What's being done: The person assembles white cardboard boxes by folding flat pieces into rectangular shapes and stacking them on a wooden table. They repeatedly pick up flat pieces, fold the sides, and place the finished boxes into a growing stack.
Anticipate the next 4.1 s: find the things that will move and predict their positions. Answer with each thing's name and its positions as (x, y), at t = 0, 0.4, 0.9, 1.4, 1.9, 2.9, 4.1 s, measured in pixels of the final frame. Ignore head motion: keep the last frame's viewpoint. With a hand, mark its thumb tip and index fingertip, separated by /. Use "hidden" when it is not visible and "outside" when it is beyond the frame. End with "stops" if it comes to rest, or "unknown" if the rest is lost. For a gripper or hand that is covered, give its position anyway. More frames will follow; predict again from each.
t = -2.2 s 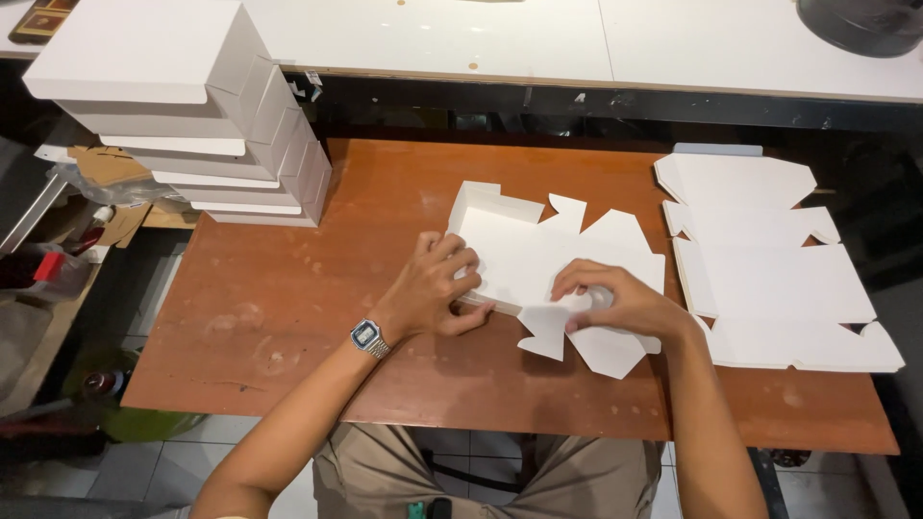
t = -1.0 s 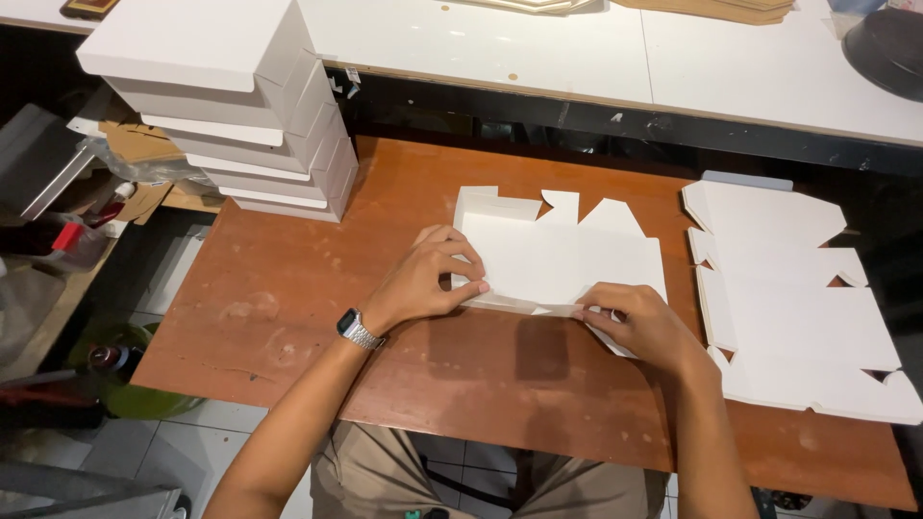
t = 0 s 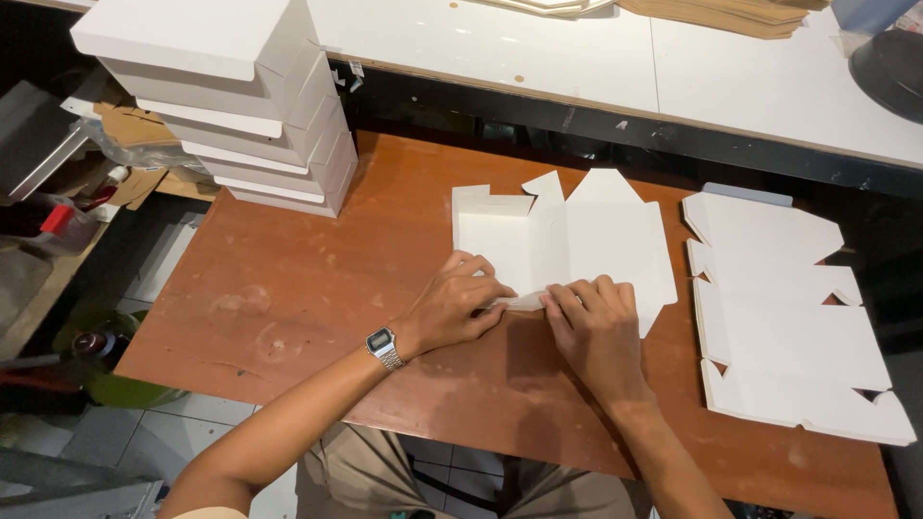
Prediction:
white cardboard box with hinged lid: (537, 248) (533, 247) (531, 246) (531, 246) (530, 244) (511, 300) (525, 267)
left hand: (505, 304)/(511, 295) (505, 302)/(510, 295) (498, 307)/(506, 295) (500, 309)/(497, 302) (503, 301)/(497, 304) (439, 235)/(442, 221) (496, 337)/(496, 336)
right hand: (545, 298)/(550, 292) (553, 296)/(557, 295) (543, 299)/(545, 298) (538, 299)/(535, 297) (539, 302)/(532, 301) (642, 289)/(619, 256) (553, 335)/(560, 334)

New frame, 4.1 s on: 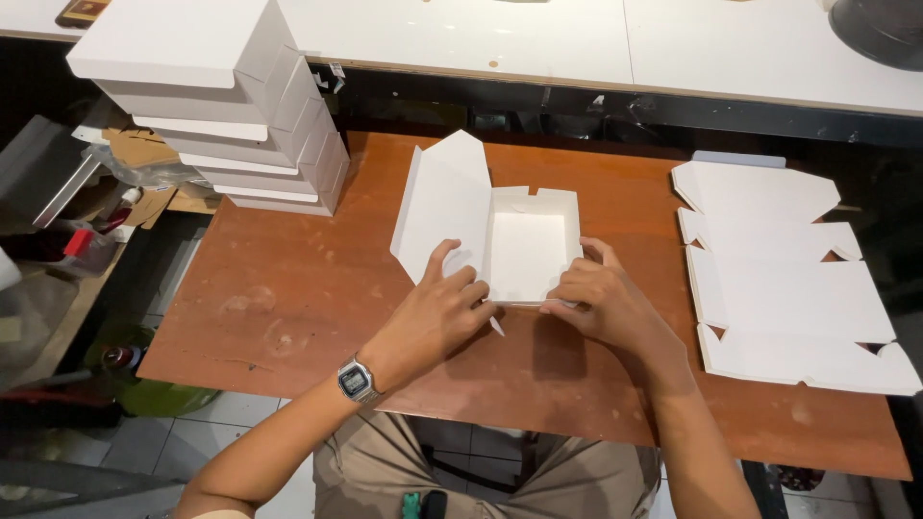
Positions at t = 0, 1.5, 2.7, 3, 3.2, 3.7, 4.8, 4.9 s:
white cardboard box with hinged lid: (508, 245) (515, 244) (509, 243) (510, 242) (511, 243) (516, 234) (531, 282) (531, 283)
left hand: (484, 314)/(483, 313) (497, 291)/(492, 293) (492, 288)/(488, 284) (496, 288)/(499, 287) (500, 287)/(504, 289) (525, 294)/(523, 298) (471, 282)/(458, 277) (474, 283)/(460, 265)
right hand: (542, 309)/(548, 308) (538, 306)/(546, 306) (534, 305)/(539, 303) (533, 304)/(538, 302) (534, 306)/(539, 302) (536, 305)/(546, 303) (583, 286)/(590, 307) (585, 286)/(590, 301)

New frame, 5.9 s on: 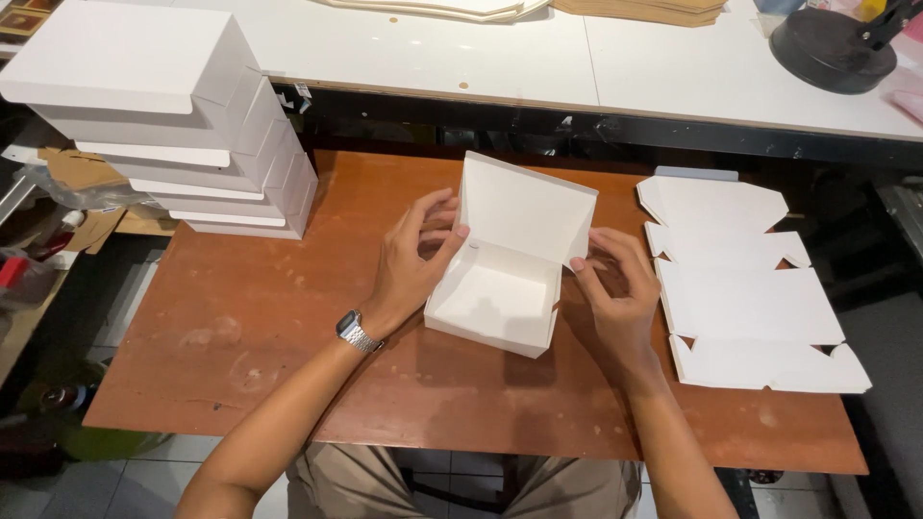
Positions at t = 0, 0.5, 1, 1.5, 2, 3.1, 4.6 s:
white cardboard box with hinged lid: (505, 271) (499, 282) (507, 273) (508, 254) stops
left hand: (466, 227)/(450, 191) (450, 234)/(450, 218) (447, 247)/(453, 225) (458, 251)/(460, 215) (458, 260)/(458, 215) (450, 311)/(459, 225) (477, 293)/(470, 225)
right hand: (574, 257)/(591, 229) (575, 255)/(570, 240) (573, 264)/(567, 253) (570, 267)/(570, 248) (562, 277)/(563, 254) (567, 288)/(555, 245) (535, 303)/(546, 258)

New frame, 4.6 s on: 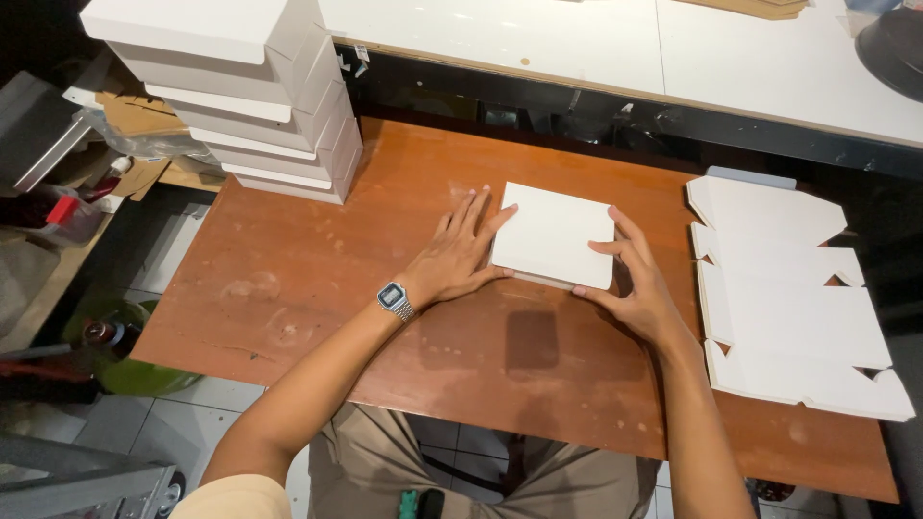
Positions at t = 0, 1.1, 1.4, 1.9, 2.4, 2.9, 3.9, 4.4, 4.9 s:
white cardboard box with hinged lid: (555, 236) (560, 258) (556, 267) (569, 228) (583, 244) (568, 241) (572, 246) (569, 242) (569, 240)
left hand: (515, 276)/(516, 208) (525, 285)/(515, 193) (524, 280)/(520, 213) (524, 256)/(509, 186) (526, 270)/(532, 197) (512, 259)/(525, 196) (532, 278)/(516, 189) (525, 265)/(511, 187) (536, 269)/(508, 196)
right hand: (574, 293)/(591, 249) (578, 306)/(620, 226) (580, 304)/(609, 242) (612, 257)/(621, 240) (583, 274)/(611, 219) (577, 276)/(619, 220) (577, 286)/(635, 207) (589, 278)/(642, 207) (592, 272)/(642, 214)

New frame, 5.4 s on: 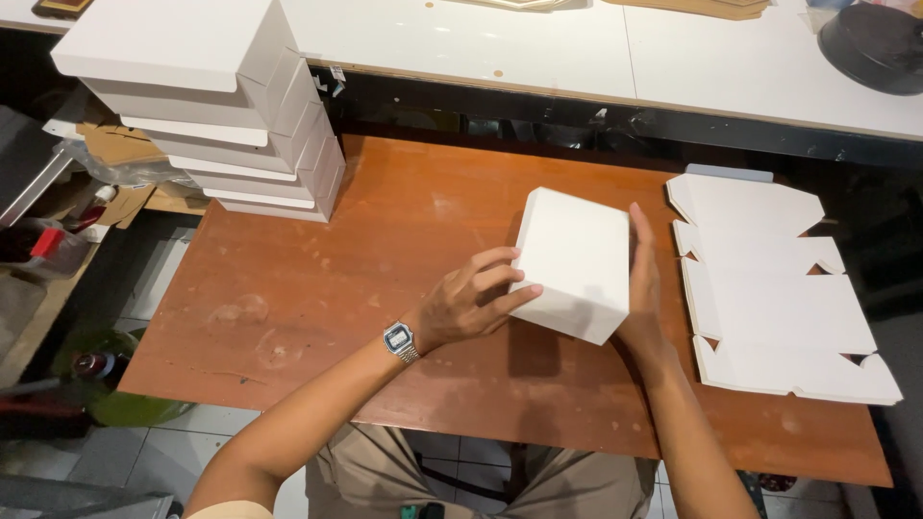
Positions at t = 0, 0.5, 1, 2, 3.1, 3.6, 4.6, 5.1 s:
white cardboard box with hinged lid: (571, 265) (557, 251) (538, 241) (505, 193) outside outside (225, 8) (225, 8)
left hand: (512, 301)/(534, 292) (511, 281)/(504, 248) (490, 238)/(477, 196) (476, 245)/(475, 204) (123, 47)/outside (99, 35)/outside (497, 271)/(507, 263) (486, 265)/(498, 256)
right hand: (574, 277)/(637, 208) (593, 266)/(629, 214) (588, 262)/(588, 247) (565, 278)/(570, 242) (565, 285)/(561, 249) (562, 285)/(558, 250) (622, 251)/(631, 251) (679, 283)/(704, 272)

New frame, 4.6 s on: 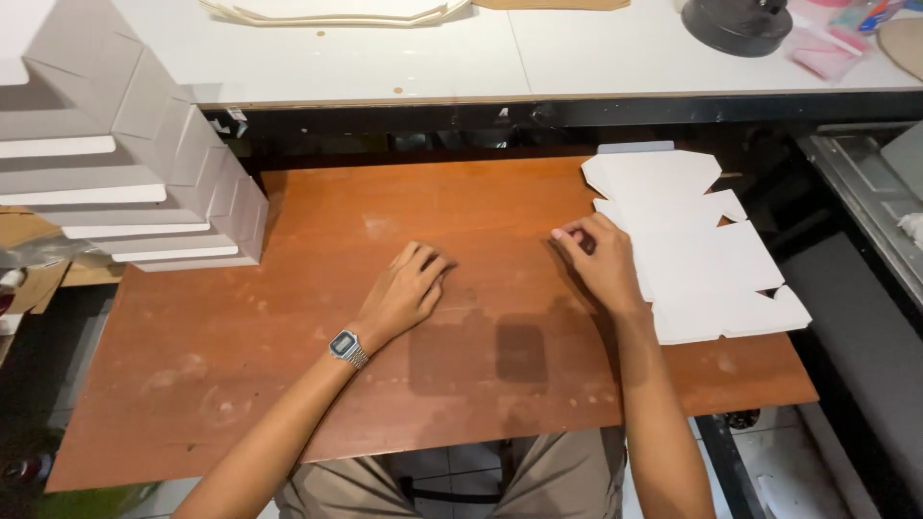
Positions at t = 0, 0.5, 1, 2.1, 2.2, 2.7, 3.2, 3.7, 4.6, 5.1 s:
flat white cardboard box blank: (689, 245) (682, 237) (684, 238) (618, 234) (628, 226) (660, 241) (682, 240) stops
left hand: (440, 279)/(449, 270) (430, 276)/(439, 265) (417, 280)/(437, 266) (420, 273)/(436, 266) (422, 275)/(438, 270) (428, 281)/(441, 282) (429, 280)/(442, 284) (431, 281)/(440, 286) (435, 284)/(444, 287) (614, 300)/(629, 279)
right hand: (553, 237)/(562, 235) (612, 256)/(632, 242) (653, 237)/(649, 234) (621, 260)/(638, 269) (654, 247)/(669, 260) (611, 261)/(620, 269) (612, 251)/(630, 257) (619, 261)/(630, 251) (642, 263)/(643, 251) (660, 252)/(656, 250)

